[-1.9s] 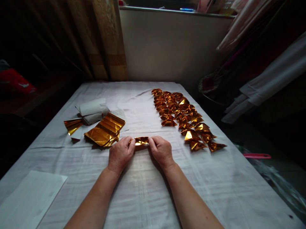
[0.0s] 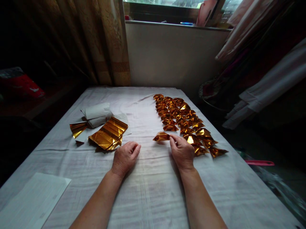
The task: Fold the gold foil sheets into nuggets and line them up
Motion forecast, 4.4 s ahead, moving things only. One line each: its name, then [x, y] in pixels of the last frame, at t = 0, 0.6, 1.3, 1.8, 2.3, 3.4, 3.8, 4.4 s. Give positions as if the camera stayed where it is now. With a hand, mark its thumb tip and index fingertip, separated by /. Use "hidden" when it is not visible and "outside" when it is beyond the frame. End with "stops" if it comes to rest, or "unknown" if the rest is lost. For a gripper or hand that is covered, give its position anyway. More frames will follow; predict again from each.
folded gold foil nugget: [162, 137] [172, 134] stops
white-backed gold foil sheet: [108, 134] [108, 134] [108, 134] [108, 134] [107, 133] [138, 141] [141, 136] [144, 145]
left hand: [139, 146]/[138, 151] [137, 145]/[137, 150] [137, 145]/[137, 150] [132, 141]/[132, 144] [115, 141]/[114, 137] [131, 143]/[135, 143] [132, 140]/[135, 129] [144, 161]/[147, 150]
right hand: [172, 137]/[169, 135] [176, 138]/[175, 134] [168, 141]/[167, 138] [161, 144]/[159, 142] [161, 144]/[159, 142] [152, 146]/[148, 144] [156, 142]/[154, 136] [159, 151]/[152, 148]

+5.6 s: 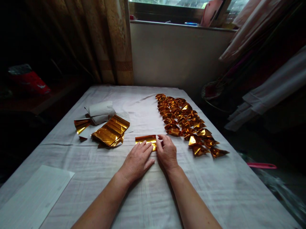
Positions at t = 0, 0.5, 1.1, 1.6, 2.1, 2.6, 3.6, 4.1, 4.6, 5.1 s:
white-backed gold foil sheet: [146, 142] [146, 143] [146, 143] [145, 145] [145, 147] [144, 146] [138, 148] [135, 153] [139, 156] [138, 153]
left hand: [153, 160]/[155, 147] [148, 165]/[150, 151] [144, 167]/[146, 152] [140, 167]/[143, 153] [134, 162]/[137, 155] [131, 159]/[135, 154] [135, 158]/[131, 140] [130, 152]/[123, 137] [135, 160]/[135, 151] [135, 161]/[134, 162]
right hand: [158, 140]/[156, 136] [156, 142]/[152, 142] [144, 161]/[143, 147] [151, 161]/[152, 147] [148, 156]/[150, 149] [142, 153]/[143, 152] [145, 143]/[141, 144] [149, 154]/[146, 143] [148, 159]/[146, 159] [150, 156]/[149, 156]

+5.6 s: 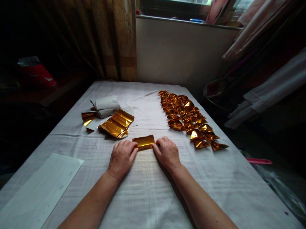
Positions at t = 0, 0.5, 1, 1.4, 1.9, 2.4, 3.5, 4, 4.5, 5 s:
white-backed gold foil sheet: [143, 142] [143, 142] [143, 142] [143, 142] [143, 143] [143, 142] [144, 144] [144, 143] [144, 138] [147, 149]
left hand: [136, 148]/[136, 146] [148, 157]/[150, 150] [146, 156]/[148, 152] [143, 155]/[146, 152] [137, 157]/[140, 153] [137, 156]/[139, 152] [135, 156]/[138, 152] [138, 157]/[141, 149] [144, 158]/[144, 148] [135, 154]/[139, 147]
right hand: [154, 144]/[156, 146] [156, 143]/[156, 143] [148, 151]/[145, 146] [149, 160]/[149, 145] [153, 159]/[152, 145] [145, 159]/[146, 145] [156, 147]/[154, 143] [156, 147]/[155, 139] [147, 154]/[144, 145] [157, 148]/[153, 139]

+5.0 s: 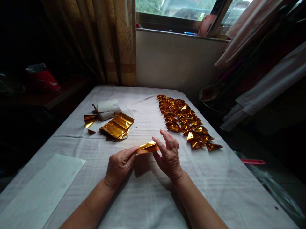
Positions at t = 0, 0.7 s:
left hand: [135, 153]/[139, 147] [140, 163]/[142, 157]
right hand: [156, 148]/[152, 139] [150, 159]/[146, 160]

